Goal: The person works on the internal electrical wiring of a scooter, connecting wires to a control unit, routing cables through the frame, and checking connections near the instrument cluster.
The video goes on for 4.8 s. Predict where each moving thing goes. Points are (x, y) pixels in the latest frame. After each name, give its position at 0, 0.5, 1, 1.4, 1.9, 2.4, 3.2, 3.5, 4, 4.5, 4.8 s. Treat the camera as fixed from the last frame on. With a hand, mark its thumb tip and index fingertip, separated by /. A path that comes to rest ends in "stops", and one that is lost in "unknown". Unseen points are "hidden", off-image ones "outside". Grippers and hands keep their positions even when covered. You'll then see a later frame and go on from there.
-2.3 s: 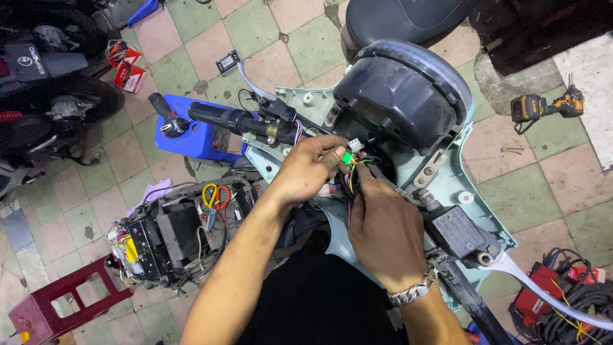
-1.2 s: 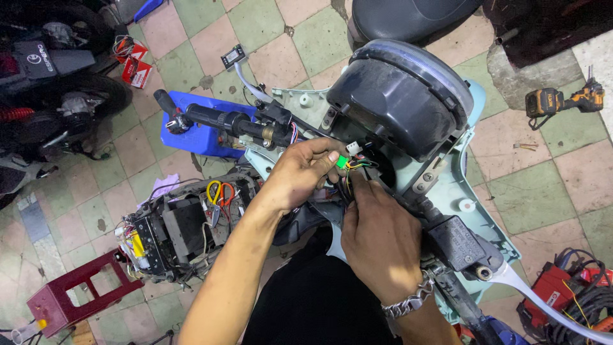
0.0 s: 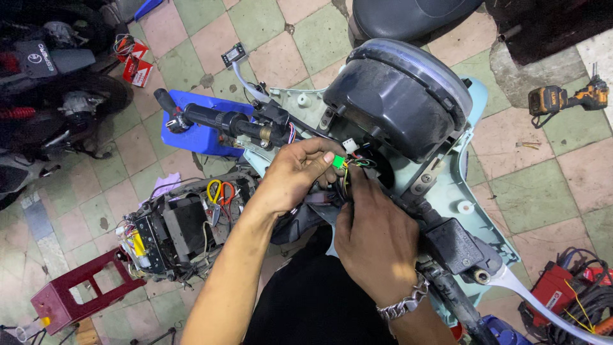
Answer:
left hand: (333, 156)/(343, 157) (331, 166)/(337, 159) (330, 164)/(329, 148) (330, 159)/(329, 145) (330, 158)/(330, 144) (333, 155)/(331, 144) (338, 154)/(340, 148) (340, 155)/(342, 149) (339, 156)/(341, 150) (351, 151)/(355, 145) (329, 164)/(333, 153)
right hand: (347, 207)/(359, 164) (346, 208)/(355, 167) (349, 208)/(357, 172) (348, 209)/(354, 176) (346, 210)/(353, 175) (343, 214)/(354, 180) (337, 214)/(349, 177) (336, 214)/(353, 178) (333, 215)/(350, 176) (332, 213)/(346, 173) (328, 215)/(339, 183)

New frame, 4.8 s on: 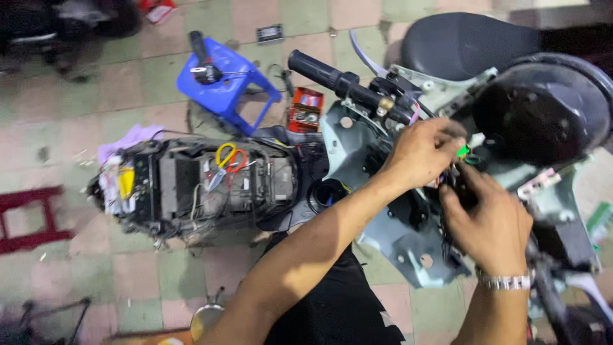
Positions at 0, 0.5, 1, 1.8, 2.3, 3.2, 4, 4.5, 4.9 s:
white multi-pin connector with sleeved wire bundle: hidden hidden hidden (183, 145) (171, 141) (173, 145) (177, 152) (179, 153) (182, 154)
left hand: (463, 143)/(463, 136) (307, 237)/(308, 228) (167, 216)/(167, 212) (167, 144)/(175, 146) (159, 139)/(169, 142) (162, 144)/(171, 150) (169, 161)/(176, 158) stops
right hand: (444, 190)/(461, 165) (326, 253)/(327, 232) (211, 205)/(211, 196) (190, 177)/(195, 170) (170, 167)/(178, 154) (175, 162)/(177, 160) (178, 164)/(182, 162) (182, 166)/(186, 164) (184, 165)/(188, 163)

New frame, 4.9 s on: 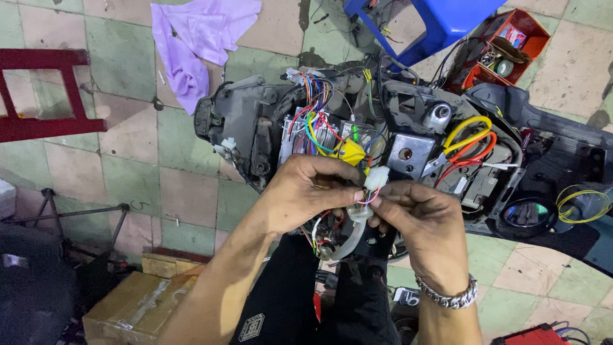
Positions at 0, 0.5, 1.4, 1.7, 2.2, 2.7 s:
white multi-pin connector with sleeved wire bundle: (376, 178) (377, 174) (364, 180) stops
left hand: (357, 198)/(363, 185) (362, 206)/(360, 189) (348, 198)/(349, 186) (346, 198)/(347, 187) stops
right hand: (379, 202)/(378, 194) (376, 202)/(378, 194) (374, 198)/(366, 173) (367, 204)/(366, 172) (366, 202)/(367, 175) (370, 204)/(366, 180)

